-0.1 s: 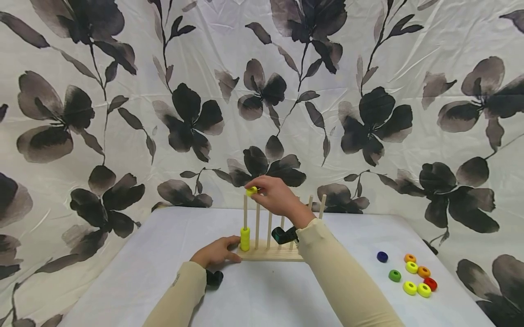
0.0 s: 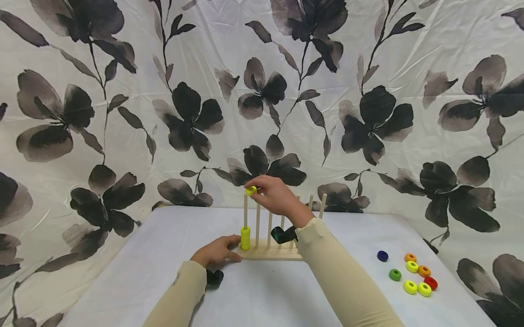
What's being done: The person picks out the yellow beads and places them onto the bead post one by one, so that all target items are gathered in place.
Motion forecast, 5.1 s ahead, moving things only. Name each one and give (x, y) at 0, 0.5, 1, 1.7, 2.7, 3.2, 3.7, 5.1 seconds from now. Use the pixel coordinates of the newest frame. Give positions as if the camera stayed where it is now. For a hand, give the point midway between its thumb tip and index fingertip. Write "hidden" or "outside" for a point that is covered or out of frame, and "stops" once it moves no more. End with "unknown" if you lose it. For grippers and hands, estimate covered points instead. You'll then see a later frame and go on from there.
yellow bead: (251, 191) (247, 190) (247, 190) (245, 212) (246, 224) stops
right hand: (241, 191) (238, 190) (237, 190) (237, 192) (251, 199) (266, 205) (283, 213) (327, 235)

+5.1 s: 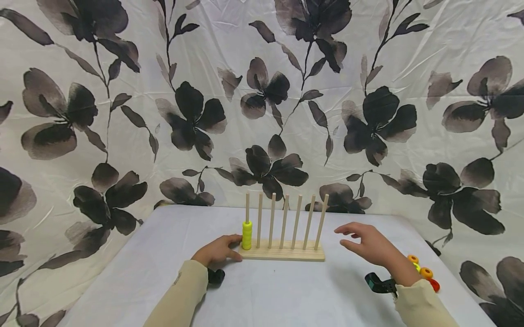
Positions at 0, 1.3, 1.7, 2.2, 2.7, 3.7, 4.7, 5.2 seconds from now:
yellow bead: (412, 288) (412, 288) (412, 288) (412, 288) (412, 288) (412, 288) (398, 271) (382, 266)
right hand: (329, 236) (364, 256) (377, 263) (388, 275) (392, 284) (396, 287) (384, 272) (368, 268)

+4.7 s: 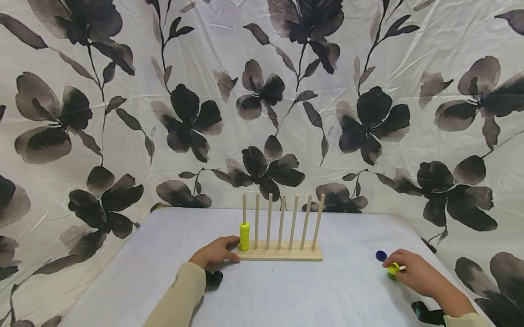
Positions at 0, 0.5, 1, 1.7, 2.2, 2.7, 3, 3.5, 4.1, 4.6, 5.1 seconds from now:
yellow bead: (394, 269) (378, 264) (364, 259) (345, 254) (330, 250) (317, 246) (311, 241) (303, 237) (297, 232) (288, 228) (281, 222)
right hand: (380, 270) (365, 266) (349, 261) (330, 254) (317, 251) (306, 247) (299, 243) (292, 238) (286, 234) (277, 230) (269, 224)

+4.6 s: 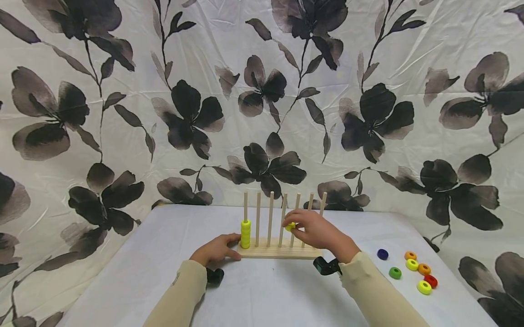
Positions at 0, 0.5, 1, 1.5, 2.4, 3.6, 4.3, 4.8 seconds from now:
yellow bead: (290, 226) (282, 220) (274, 215) (266, 209) (255, 197) (246, 191) stops
right hand: (279, 228) (271, 222) (263, 217) (256, 210) (244, 198) (237, 191) stops

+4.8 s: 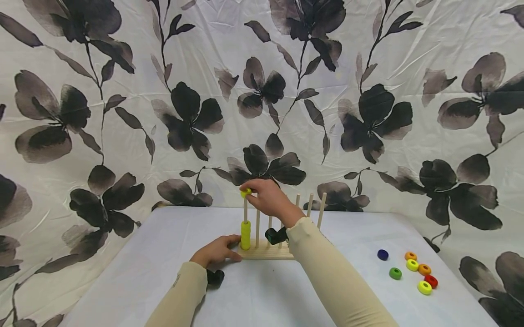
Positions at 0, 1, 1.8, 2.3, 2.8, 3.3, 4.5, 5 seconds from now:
yellow bead: (246, 193) (246, 219) stops
right hand: (236, 193) (242, 198) (260, 208) (276, 219) (289, 225) (304, 228) (335, 233) (351, 240)

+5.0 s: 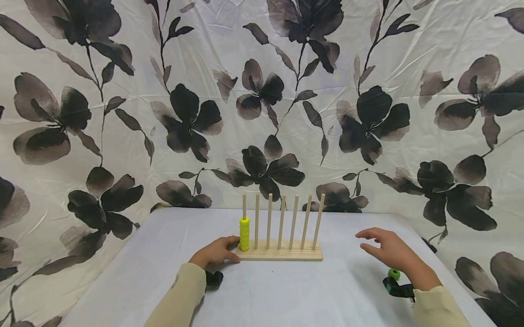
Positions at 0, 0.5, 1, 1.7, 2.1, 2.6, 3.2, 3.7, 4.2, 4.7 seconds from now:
yellow bead: (410, 265) (410, 265) (410, 265) (410, 265) (409, 263) (410, 263) (406, 266) (403, 266) (403, 264) (397, 258)
right hand: (349, 241) (368, 250) (383, 254) (391, 261) (392, 261) (393, 263) (392, 265) (391, 264) (389, 263) (382, 257)

